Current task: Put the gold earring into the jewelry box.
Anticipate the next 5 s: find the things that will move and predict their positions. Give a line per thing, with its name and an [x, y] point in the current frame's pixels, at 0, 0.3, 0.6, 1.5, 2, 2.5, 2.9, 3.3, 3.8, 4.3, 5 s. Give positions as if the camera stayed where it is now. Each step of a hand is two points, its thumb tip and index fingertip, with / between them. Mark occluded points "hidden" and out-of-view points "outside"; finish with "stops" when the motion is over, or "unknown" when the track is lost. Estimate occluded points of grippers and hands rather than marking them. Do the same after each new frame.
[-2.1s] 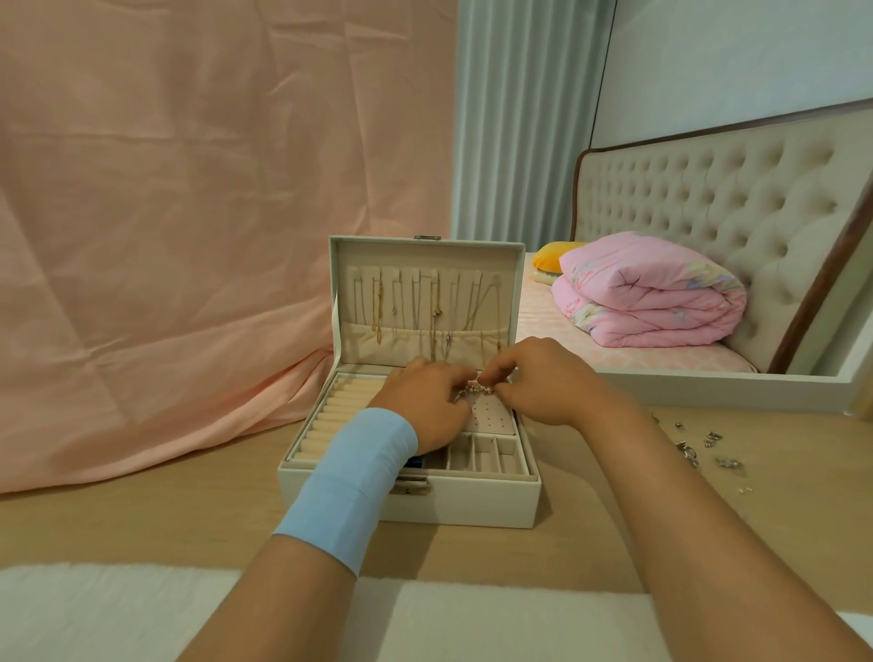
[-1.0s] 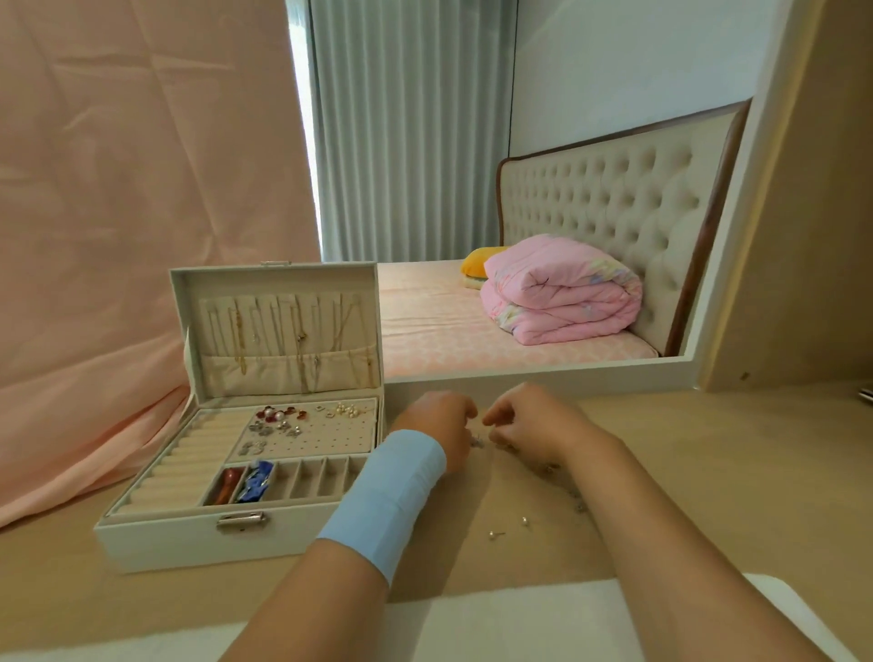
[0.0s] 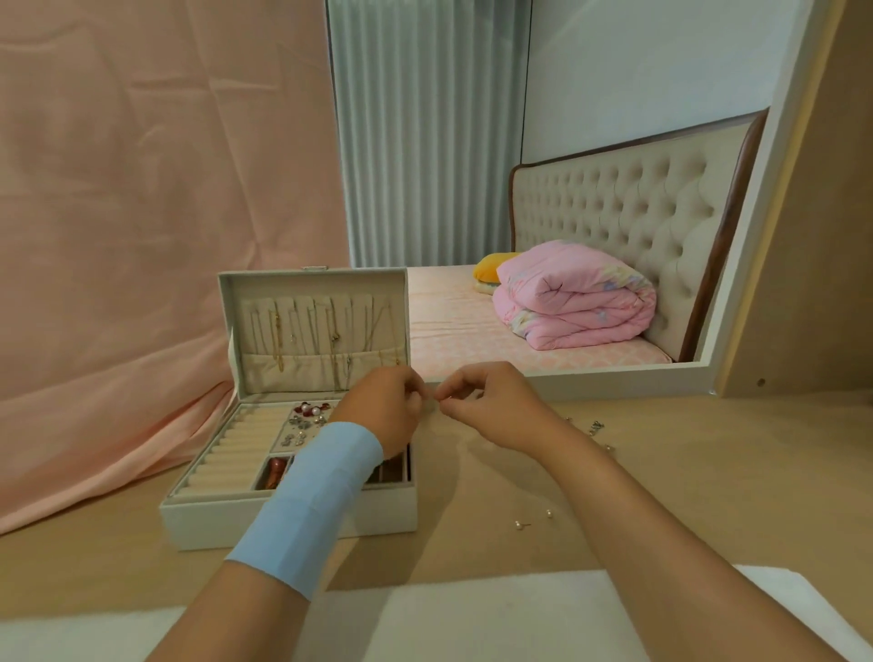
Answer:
small silver stud earring: [438, 400] [377, 390] [310, 366] [341, 392] [342, 410] [346, 420] stops
small silver stud earring: [420, 394] [342, 386] [304, 367] [312, 389] [308, 384] [312, 387] [321, 365] [336, 381] [351, 419] [356, 424] [356, 424]
left hand: [412, 388]/[426, 393] [340, 382]/[347, 382] [303, 363]/[316, 357] [311, 387]/[307, 389] [308, 380]/[299, 389] [308, 380]/[311, 385] [314, 360]/[320, 367] [322, 386]/[338, 381] [326, 416]/[351, 409] [330, 417]/[351, 404] [486, 407]/[504, 403]
right hand: [441, 402]/[433, 399] [380, 398]/[372, 381] [310, 359]/[305, 370] [340, 389]/[335, 387] [335, 405]/[341, 405] [351, 399]/[334, 397] [320, 377]/[319, 354] [339, 379]/[338, 371] [349, 412]/[348, 413] [375, 409]/[347, 419] [532, 428]/[519, 423]

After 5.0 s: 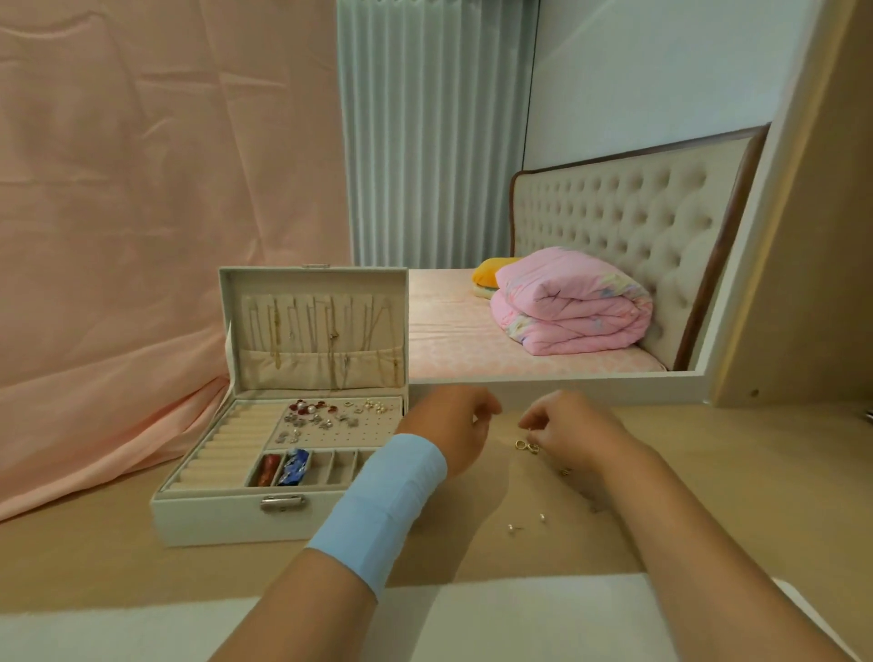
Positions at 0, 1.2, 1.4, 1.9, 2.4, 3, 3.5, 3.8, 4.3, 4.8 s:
gold hoop earring: [521, 444] [474, 401] [421, 418] [379, 457] [386, 471] stops
gold hoop earring: [532, 449] [484, 404] [439, 405] [388, 449] [390, 474] stops
pearl stud earring: [511, 528] [511, 528] [511, 528] [511, 528] [511, 528] [504, 501] [498, 476] [414, 404] [325, 391] [283, 394]
pearl stud earring: [543, 517] [543, 517] [543, 517] [543, 517] [543, 517] [522, 492] [504, 471] [433, 416] [362, 388] [304, 426]
left hand: [483, 409]/[501, 406] [470, 387]/[475, 397] [421, 405]/[429, 411] [381, 446]/[386, 451] [396, 449]/[397, 453] [524, 530]/[521, 514] [489, 468]/[479, 496] [411, 404]/[416, 410] [318, 388]/[330, 381] [274, 388]/[277, 373]
right hand: [529, 433]/[516, 426] [487, 410]/[485, 407] [440, 409]/[442, 403] [389, 447]/[385, 457] [405, 438]/[393, 445] [548, 528]/[538, 510] [500, 479]/[496, 482] [437, 421]/[434, 419] [363, 393]/[357, 387] [297, 423]/[293, 419]

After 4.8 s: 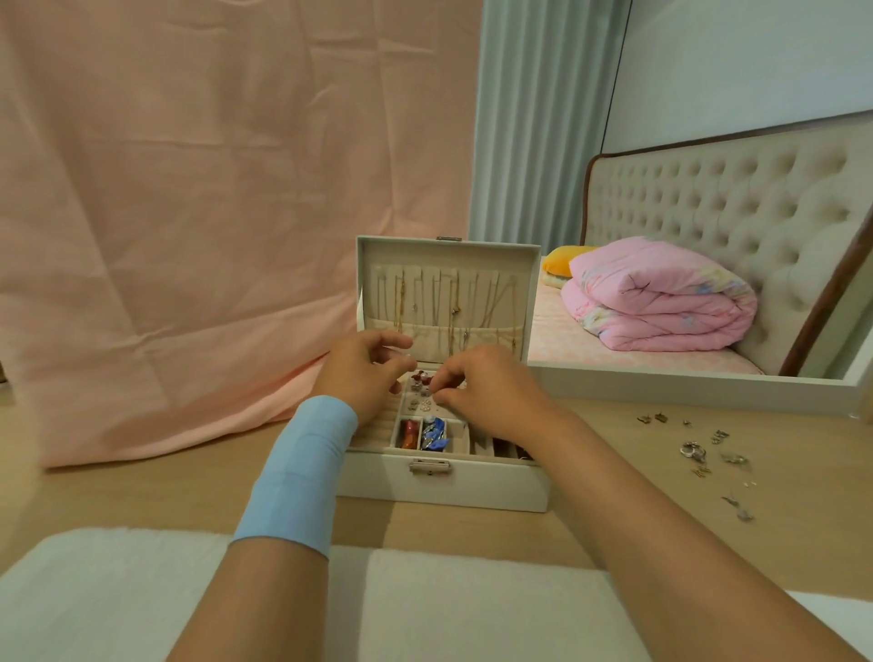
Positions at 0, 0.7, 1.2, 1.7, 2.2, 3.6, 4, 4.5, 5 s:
pearl stud earring: [413, 363] [433, 359] [433, 365] [428, 402] hidden [431, 404] [431, 404] hidden hidden
gold heart earring: [660, 418] [660, 418] [660, 418] [660, 418] [660, 418] [658, 421] [634, 401] [549, 354] [467, 333]
gold heart earring: [644, 419] [644, 419] [644, 419] [644, 419] [644, 419] [648, 423] [625, 401] [539, 355] [459, 335]
left hand: [412, 355]/[415, 341] [431, 355]/[437, 349] [430, 353]/[438, 366] [416, 394]/[433, 396] [418, 394]/[432, 390] [644, 421]/[650, 419] [622, 389]/[628, 393] [538, 349]/[560, 344] [461, 331]/[469, 336]
right hand: [430, 392]/[425, 388] [438, 370]/[434, 356] [437, 368]/[433, 364] [432, 402]/[423, 398] [441, 400]/[425, 388] [671, 419]/[651, 412] [634, 401]/[626, 402] [550, 351]/[550, 340] [472, 331]/[467, 327]

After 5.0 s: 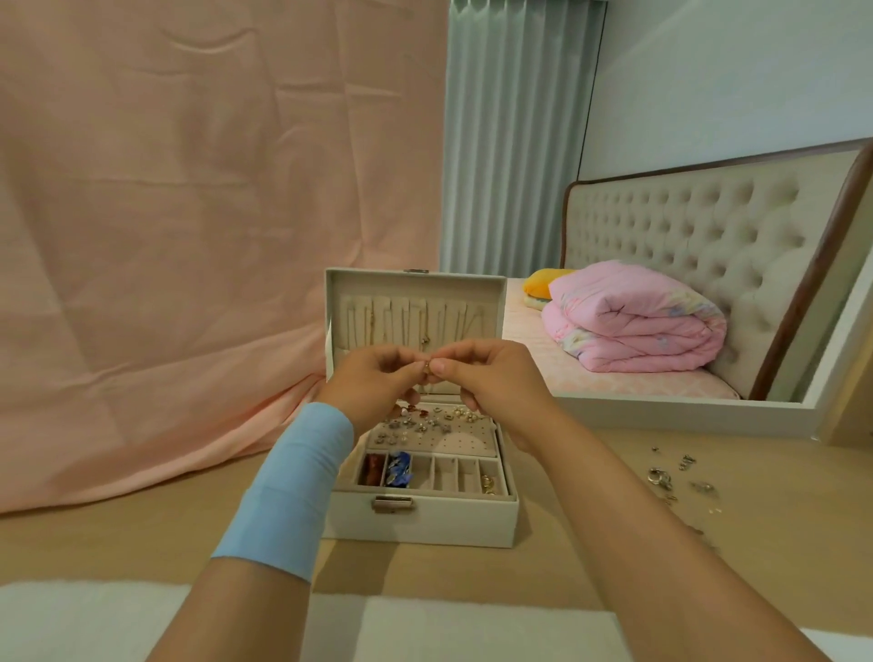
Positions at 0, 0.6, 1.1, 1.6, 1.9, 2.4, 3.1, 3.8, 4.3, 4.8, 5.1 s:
gold heart earring: [430, 366] [460, 396] [455, 421] [459, 427] stops
gold heart earring: [424, 367] [433, 378] [431, 380] [442, 379] [456, 373] [463, 380] [468, 423] [473, 432] stops
left hand: [426, 363]/[433, 368] [432, 376]/[431, 373] [432, 376]/[432, 379] [443, 375]/[442, 376] [456, 367]/[453, 371] [461, 367]/[465, 370] [448, 424]/[470, 423] [449, 425]/[469, 422] [508, 413]/[516, 406] [655, 466]/[668, 458] [657, 480]/[664, 476]
right hand: [435, 364]/[431, 360] [464, 395]/[458, 393] [452, 413]/[450, 413] [466, 389]/[456, 381] [448, 390]/[447, 372] [463, 386]/[460, 369] [471, 418]/[466, 414] [485, 430]/[470, 431] [559, 405]/[537, 399] [677, 462]/[643, 454] [660, 471]/[640, 468]

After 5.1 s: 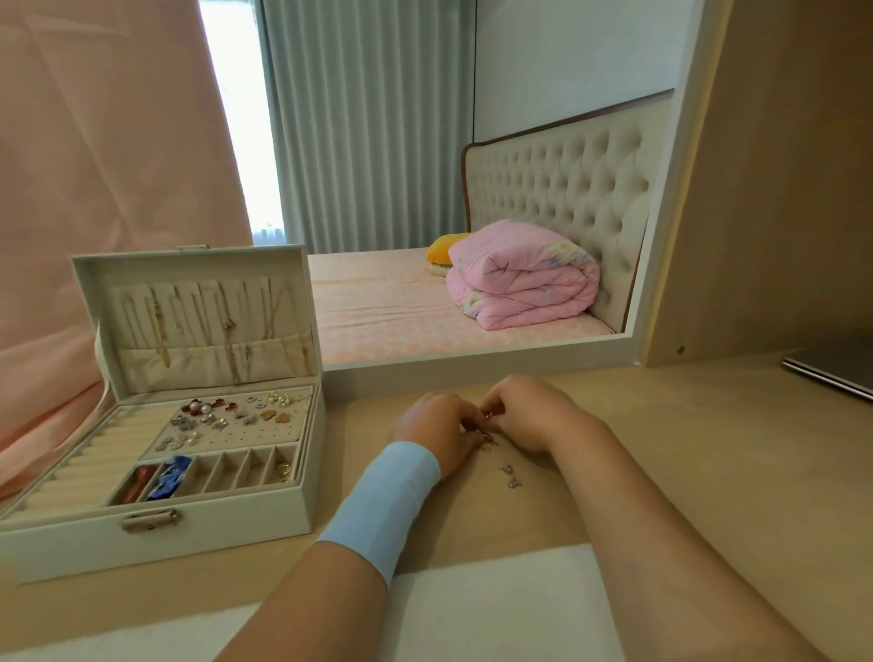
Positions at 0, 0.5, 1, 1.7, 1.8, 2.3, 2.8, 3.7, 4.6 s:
silver hoop earring: [482, 430] [432, 397] [233, 402] [161, 418] [163, 419] [176, 416] [193, 457] [211, 471] [200, 476]
silver hoop earring: [488, 420] [439, 394] [267, 403] [176, 468] [177, 475] hidden hidden hidden [197, 485]
left hand: [480, 430]/[489, 424] [429, 392]/[434, 396] [213, 395]/[245, 386] [151, 404]/[166, 413] [151, 408]/[165, 411] [172, 400]/[171, 411] [168, 457]/[193, 456] [196, 465]/[211, 448] [485, 435]/[489, 426]
right hand: [487, 420]/[471, 421] [445, 397]/[430, 394] [276, 405]/[267, 399] [177, 470]/[171, 469] [174, 475]/[170, 479] [166, 432]/[161, 421] [190, 455]/[186, 463] [217, 460]/[214, 468] [497, 428]/[480, 422]

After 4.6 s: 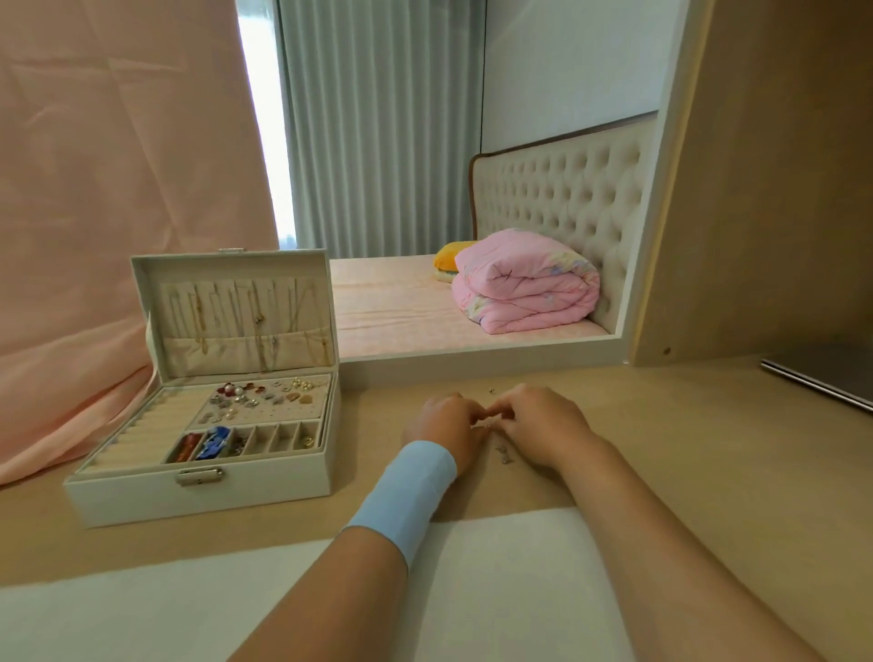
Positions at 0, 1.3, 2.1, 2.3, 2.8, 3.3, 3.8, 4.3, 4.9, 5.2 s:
small gold stud earring: hidden [307, 374] [210, 358] [207, 362] [237, 403] [237, 410] hidden hidden hidden hidden
small gold stud earring: hidden [278, 375] [205, 356] [205, 362] [199, 365] [200, 365] [209, 355] [218, 364] [233, 412] [239, 416]
left hand: [483, 419]/[487, 411] [289, 371]/[290, 378] [214, 352]/[223, 363] [214, 359]/[223, 370] [209, 358]/[208, 368] [208, 359]/[211, 365] [212, 346]/[218, 354] [210, 350]/[227, 362] [221, 408]/[235, 403] [219, 405]/[236, 401]
right hand: [494, 413]/[479, 408] [321, 377]/[313, 373] [217, 363]/[211, 348] [215, 364]/[210, 356] [239, 401]/[237, 397] [234, 386]/[224, 386] [209, 370]/[214, 353] [221, 358]/[222, 355] [230, 411]/[232, 414] [266, 402]/[231, 414]

